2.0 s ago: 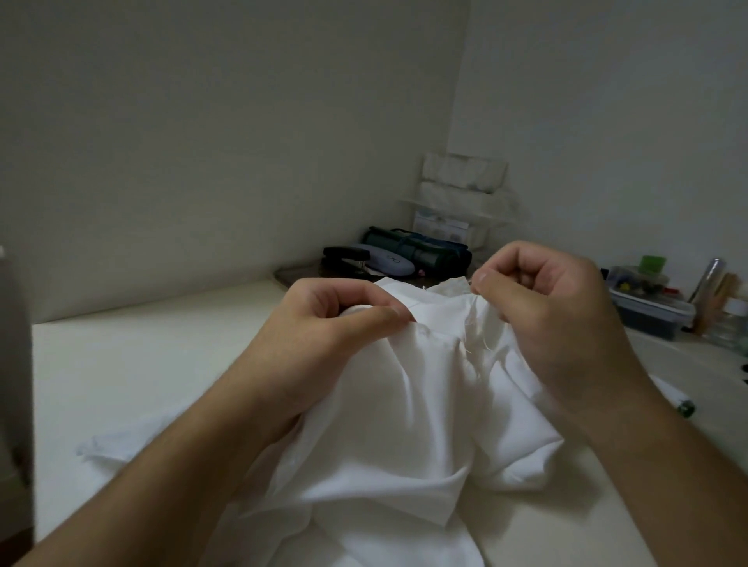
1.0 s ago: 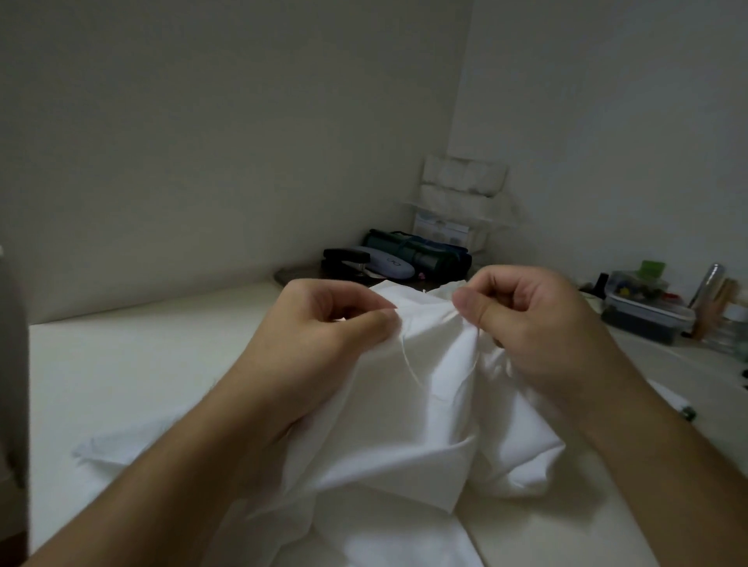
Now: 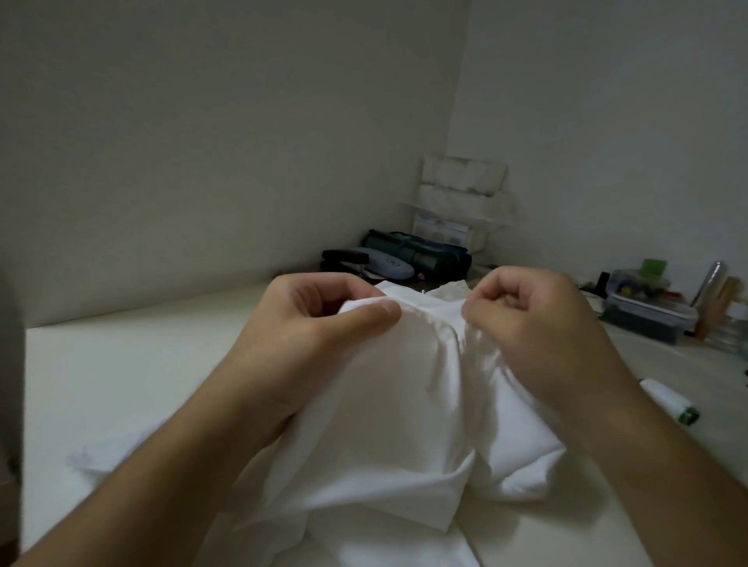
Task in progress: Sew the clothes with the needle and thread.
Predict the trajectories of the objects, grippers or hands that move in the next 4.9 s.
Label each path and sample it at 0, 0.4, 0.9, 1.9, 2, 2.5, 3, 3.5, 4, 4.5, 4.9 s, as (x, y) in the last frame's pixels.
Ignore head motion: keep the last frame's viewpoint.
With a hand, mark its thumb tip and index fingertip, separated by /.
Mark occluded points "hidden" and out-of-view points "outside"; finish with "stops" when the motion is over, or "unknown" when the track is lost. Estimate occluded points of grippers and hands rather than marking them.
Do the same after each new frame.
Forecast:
sewing needle with white thread: (486, 267) (502, 247) (423, 298) (420, 315) (421, 313) (423, 319) (436, 303) (425, 308) (414, 313) (416, 321) (416, 320)
left hand: (404, 318)/(392, 330) (394, 312)/(390, 326) (396, 315)/(405, 325) (393, 314)/(401, 334) (393, 315)/(399, 336) (394, 317)/(395, 336) (404, 317)/(407, 339) (394, 316)/(395, 337) (391, 315)/(398, 335) (395, 311)/(406, 334) (393, 312)/(404, 332)
right hand: (468, 307)/(472, 325) (508, 257)/(480, 238) (443, 298)/(446, 314) (429, 307)/(442, 328) (437, 309)/(446, 329) (439, 309)/(450, 332) (453, 296)/(453, 319) (461, 278)/(465, 310) (422, 307)/(444, 334) (424, 323)/(448, 346) (424, 318)/(454, 345)

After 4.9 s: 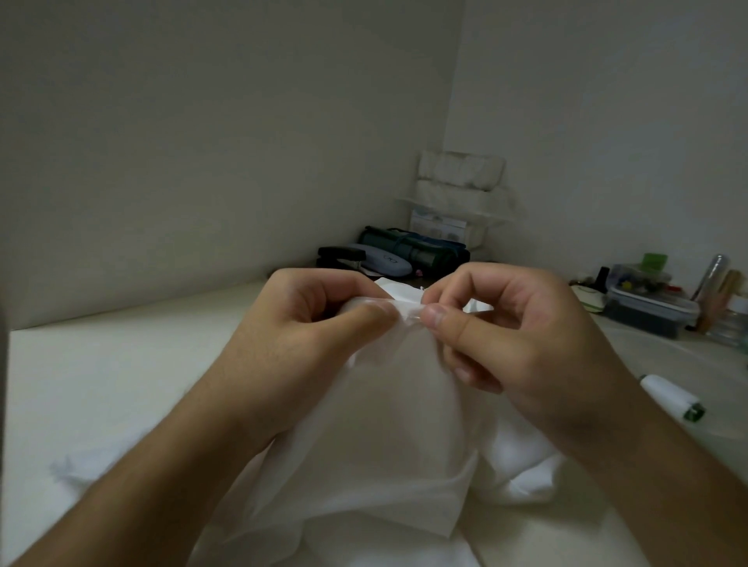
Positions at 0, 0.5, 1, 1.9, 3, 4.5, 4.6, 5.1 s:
sewing needle with white thread: (416, 317) (415, 319) (417, 319) (421, 320) (429, 314) (402, 303) (412, 301) (467, 290)
left hand: (392, 309)/(404, 330) (391, 310)/(404, 330) (393, 309)/(397, 335) (392, 313)/(385, 341) (401, 314)/(401, 342) (421, 324)/(408, 325) (420, 327)/(411, 326) (387, 334)/(417, 284)
right hand: (425, 315)/(457, 343) (426, 314)/(443, 338) (425, 314)/(447, 339) (414, 318)/(447, 339) (431, 319)/(450, 339) (411, 324)/(416, 278) (401, 333)/(397, 302) (507, 252)/(494, 258)

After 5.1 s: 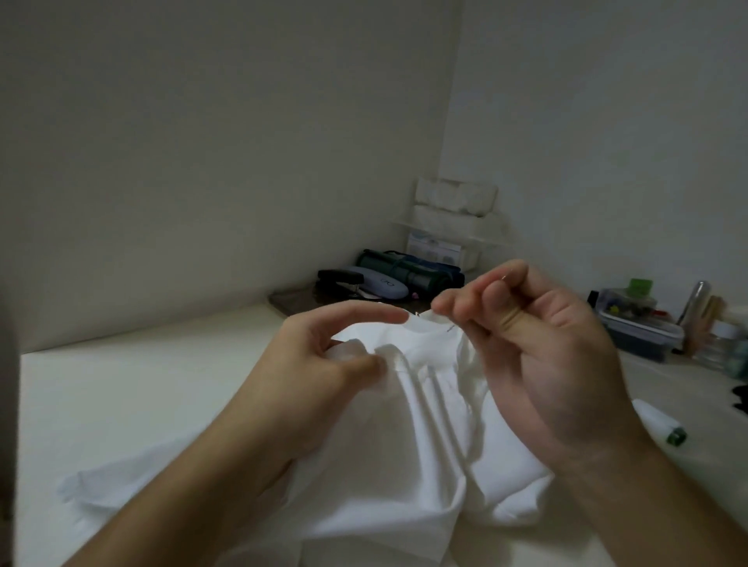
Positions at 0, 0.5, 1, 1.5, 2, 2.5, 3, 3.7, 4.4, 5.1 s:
white fabric garment: (386, 450) (385, 449) (381, 448) (381, 441) (381, 437) (380, 435) (377, 437) stops
sewing needle with white thread: (455, 325) hidden hidden hidden hidden hidden (405, 328) (427, 320) (425, 317) (442, 296)
left hand: (383, 363)/(410, 317) (410, 372)/(412, 391) (384, 342)/(388, 361) (365, 324)/(372, 340) (348, 324)/(367, 301) (359, 324)/(380, 307) (356, 332)/(373, 301) (382, 344)/(339, 346) (379, 332)/(382, 313) (366, 327)/(380, 327)
right hand: (491, 291)/(478, 297) (464, 297)/(457, 299) (434, 338)/(437, 344) (474, 355)/(458, 358) (503, 320)/(494, 310) (443, 298)/(407, 303) (405, 338)/(385, 366) (428, 326)/(403, 360) (425, 325)/(413, 368) (447, 306)/(417, 312)

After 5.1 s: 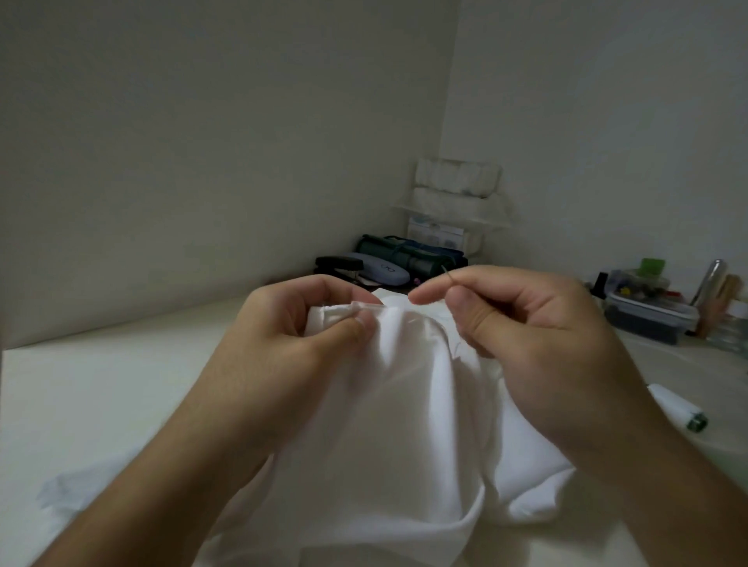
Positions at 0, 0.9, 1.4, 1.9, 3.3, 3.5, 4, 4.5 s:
sewing needle with white thread: (449, 276) (414, 334) (413, 347) (416, 351) (419, 342) (420, 342) (414, 335) (410, 330)
left hand: (365, 313)/(380, 313) (367, 311)/(376, 320) (367, 313)/(374, 324) (368, 314)/(375, 326) (392, 322)/(387, 331) (405, 332)/(402, 350) (421, 345)/(418, 357) (388, 317)/(389, 331)
right hand: (453, 288)/(420, 295) (416, 352)/(429, 367) (423, 372)/(428, 383) (425, 372)/(431, 387) (422, 358)/(447, 368) (420, 355)/(450, 371) (416, 341)/(424, 339) (438, 345)/(420, 327)

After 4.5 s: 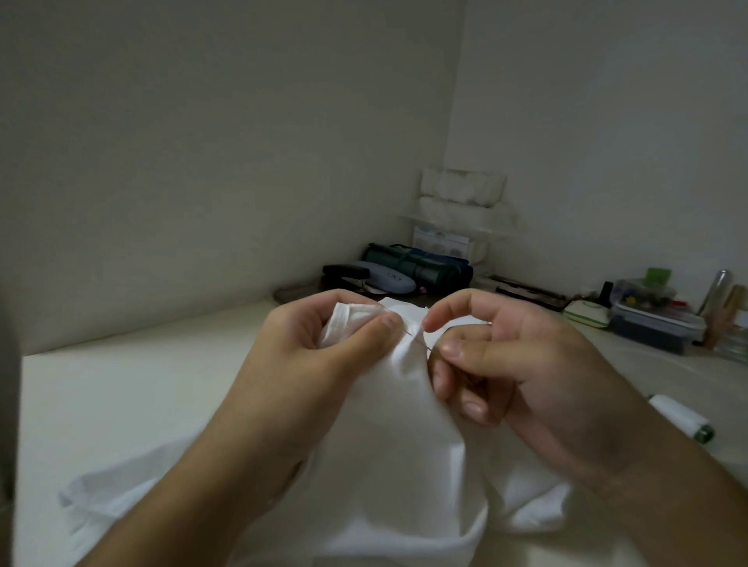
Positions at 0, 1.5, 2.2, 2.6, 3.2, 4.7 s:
sewing needle with white thread: (418, 340) (436, 342) hidden hidden hidden (410, 327)
left hand: (397, 328)/(398, 341) (427, 341)/(415, 328) (418, 337)/(414, 373) (394, 326)/(391, 357) (351, 296)/(378, 302) (380, 311)/(393, 337)
right hand: (447, 355)/(429, 337) (454, 302)/(446, 314) (418, 353)/(426, 359) (476, 342)/(479, 356) (550, 301)/(536, 289) (425, 345)/(436, 361)

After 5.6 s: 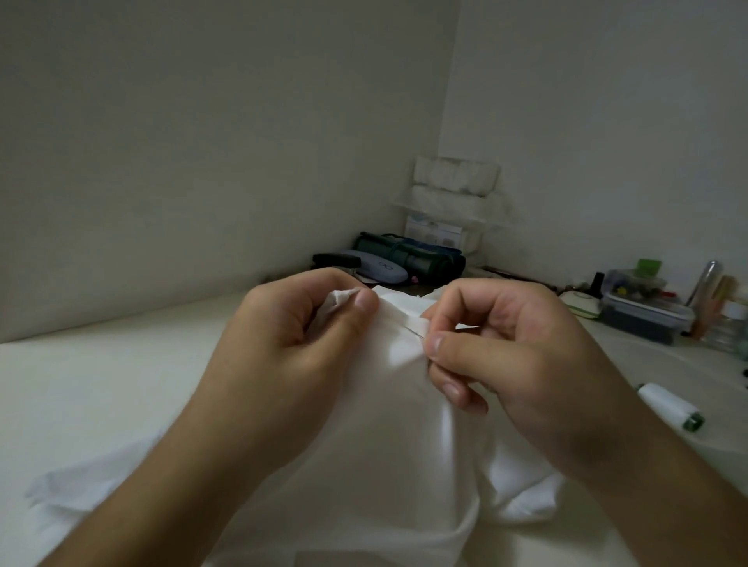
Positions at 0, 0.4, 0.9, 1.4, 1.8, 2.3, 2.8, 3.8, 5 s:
sewing needle with white thread: (414, 332) (417, 336) (411, 341) (416, 340) (416, 337) hidden hidden (441, 313) hidden
left hand: (375, 293)/(376, 326) (365, 297)/(369, 332) (379, 300)/(382, 339) (372, 300)/(374, 336) (375, 303)/(378, 334) (399, 313)/(402, 355) (375, 296)/(386, 332) (412, 331)/(420, 326) (384, 306)/(385, 344)
right hand: (431, 350)/(441, 362) (437, 354)/(442, 366) (414, 353)/(439, 366) (414, 346)/(437, 360) (415, 348)/(439, 361) (415, 341)/(422, 357) (412, 349)/(411, 351) (462, 299)/(449, 295) (477, 316)/(485, 334)

